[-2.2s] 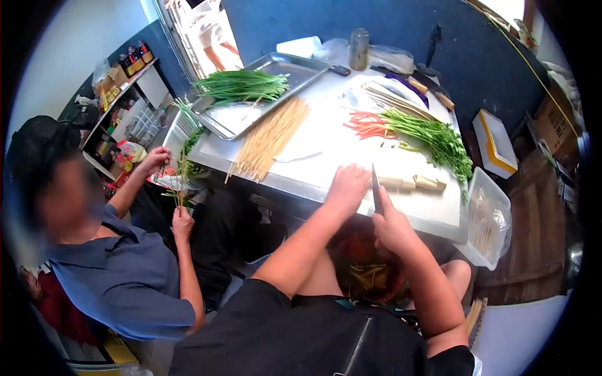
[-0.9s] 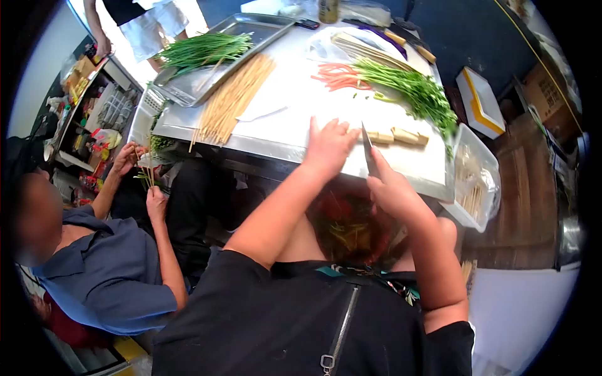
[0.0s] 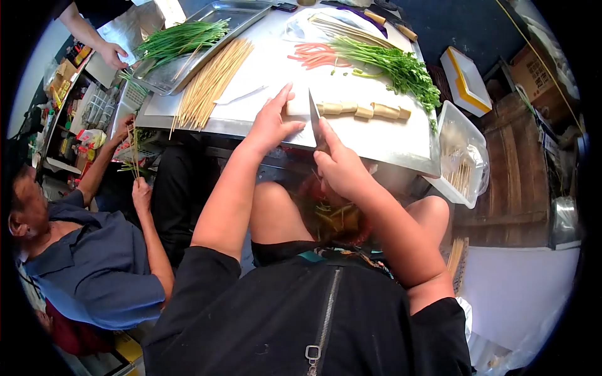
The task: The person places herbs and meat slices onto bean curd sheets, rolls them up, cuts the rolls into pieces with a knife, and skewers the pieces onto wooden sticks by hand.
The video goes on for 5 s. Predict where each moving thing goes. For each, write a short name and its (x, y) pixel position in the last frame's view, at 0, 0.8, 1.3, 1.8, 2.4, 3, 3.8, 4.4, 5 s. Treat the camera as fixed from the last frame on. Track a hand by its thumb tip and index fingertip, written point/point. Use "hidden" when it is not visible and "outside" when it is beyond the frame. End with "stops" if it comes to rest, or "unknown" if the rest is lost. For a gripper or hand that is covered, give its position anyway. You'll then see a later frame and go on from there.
wooden-handled knife: (315, 120) (306, 107) (429, 150) (425, 127) (425, 144) (424, 137) (425, 119) (425, 107) (365, 64)
left hand: (302, 129)/(290, 83) (299, 116)/(300, 104) (305, 118)/(288, 87) (304, 213)/(307, 194) (354, 224)/(358, 207) (375, 169)/(383, 161) (387, 104)/(394, 97) (398, 129)/(409, 126) (392, 142)/(399, 137)
right hand: (318, 156)/(324, 124) (306, 133)/(311, 105) (424, 174)/(432, 160) (434, 143)/(438, 132) (451, 197)/(445, 198) (422, 156)/(432, 140) (404, 119)/(404, 111) (426, 133)/(433, 114) (381, 77)/(376, 58)

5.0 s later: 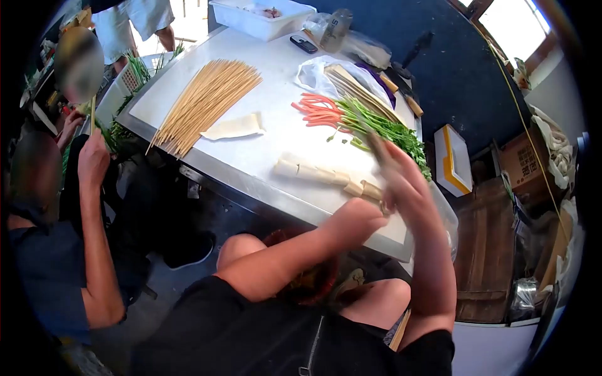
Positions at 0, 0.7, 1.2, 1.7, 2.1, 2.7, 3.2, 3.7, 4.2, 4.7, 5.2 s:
wooden-handled knife: (374, 146) (274, 75) stops
bean curd roll piece: (386, 209) (390, 201) (392, 207) (427, 173) (398, 220) (394, 233) (395, 224) (396, 230) (397, 239) (400, 236) (405, 221)
left hand: (374, 227)/(382, 223) (369, 228)/(379, 224) (378, 210)/(387, 205) (383, 203)/(391, 200) (387, 222)/(390, 215) (386, 238)/(383, 233) (383, 235)/(382, 228) (383, 235)/(386, 227) (386, 247)/(384, 241) (387, 241)/(390, 231) (395, 227)/(396, 218)
right hand: (388, 169)/(387, 143) (394, 92)/(391, 86) (391, 211)/(393, 202) (424, 176)/(428, 174) (390, 234)/(394, 231) (388, 244)/(395, 234) (389, 235)/(391, 228) (393, 245)/(400, 227) (391, 253)/(396, 247) (399, 240)/(401, 231) (399, 228)/(402, 222)

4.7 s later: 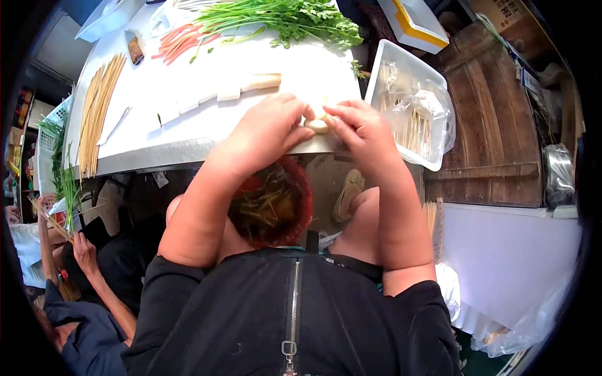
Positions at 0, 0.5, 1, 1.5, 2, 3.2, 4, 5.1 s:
bean curd roll piece: (317, 122) (316, 98) (312, 93) (297, 150) (284, 130) (279, 131) stops
wooden skewer: hidden hidden hidden hidden hidden (387, 163) (397, 131) (372, 142)
left hand: (308, 135)/(305, 120) (311, 111)/(308, 99) (302, 109)/(319, 83) (284, 159)/(293, 137) (287, 134)/(280, 117) stops
right hand: (326, 127)/(326, 113) (321, 111)/(321, 100) (315, 108)/(315, 100) (427, 220)/(429, 218) (415, 242)/(417, 244) (390, 196)/(386, 184) (385, 162)/(368, 162) (367, 172)/(350, 174)

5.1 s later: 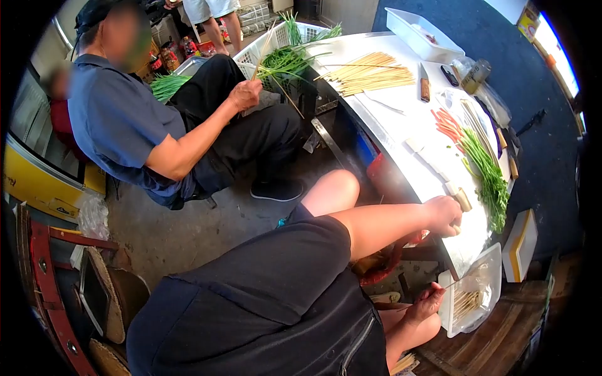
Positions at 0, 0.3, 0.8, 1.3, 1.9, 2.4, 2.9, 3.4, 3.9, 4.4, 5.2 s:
bean curd roll piece: (455, 228) (456, 228) (454, 229) (453, 229) (454, 229) (461, 235) (484, 236) (483, 235) stops
bean curd roll piece: (464, 202) (464, 202) (464, 202) (464, 202) (464, 202) (464, 202) (465, 202) (466, 201) (461, 214) (456, 226) (446, 235)
wooden skewer: (461, 280) (461, 279) (453, 272) (443, 265) (440, 263) (446, 266) (481, 250) hidden hidden hidden hidden
left hand: (451, 234)/(454, 226) (451, 234)/(454, 226) (451, 234)/(454, 228) (451, 233)/(454, 224) (452, 232)/(455, 224) (458, 237)/(462, 230) (482, 238)/(485, 230) (474, 195)/(482, 190) (468, 197)/(473, 194) (457, 225)/(460, 220) (450, 233)/(451, 229)
right hand: (443, 291)/(434, 285) (442, 290)/(432, 284) (437, 292)/(433, 284) (432, 288)/(439, 278) (430, 283)/(434, 273) (439, 279)/(444, 269) (480, 249)/(478, 249) (472, 206)/(476, 201) (468, 217)/(472, 214) (464, 232)/(471, 223) (451, 243)/(458, 235)

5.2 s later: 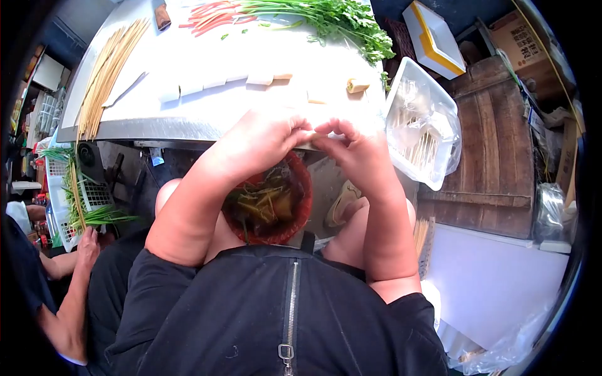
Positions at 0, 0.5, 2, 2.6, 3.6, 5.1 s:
bean curd roll piece: (357, 86) (357, 86) (357, 86) (357, 86) (357, 149) (353, 84)
bean curd roll piece: (314, 130) (316, 122) (315, 108) (310, 79) (326, 84) (349, 75)
wooden skewer: hidden hidden hidden hidden (383, 174) (374, 103)
left hand: (306, 136)/(304, 127) (311, 132)/(307, 120) (307, 112)/(310, 92) (306, 91)/(306, 80) (329, 88)/(324, 82) (254, 47)/(264, 25)
right hand: (322, 143)/(322, 126) (325, 128)/(325, 118) (326, 115)/(326, 106) (314, 91)/(311, 68) (378, 195)/(379, 180) (370, 116)/(371, 104)

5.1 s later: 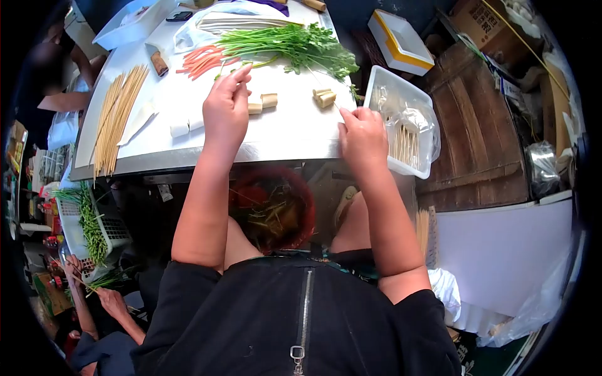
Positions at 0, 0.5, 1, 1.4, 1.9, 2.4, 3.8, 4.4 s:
bean curd roll piece: (269, 100) (282, 82) (287, 111) (286, 125) (292, 144) (290, 138) (289, 123) (287, 116)
wooden skewer: (340, 111) (345, 120) (350, 130) stops
left hand: (243, 85)/(248, 67) (235, 99)/(243, 84) (282, 113)/(284, 100) (285, 139)/(285, 125) (287, 146)/(285, 141) (285, 138)/(284, 131) (287, 132)/(287, 121) (285, 120)/(283, 109)
right hand: (343, 123)/(342, 113) (285, 79)/(287, 73) (302, 127)/(295, 118) (299, 132)/(296, 123) (300, 144)/(300, 137) (297, 139)/(295, 134) (295, 132)/(296, 125) (298, 120)/(293, 113)

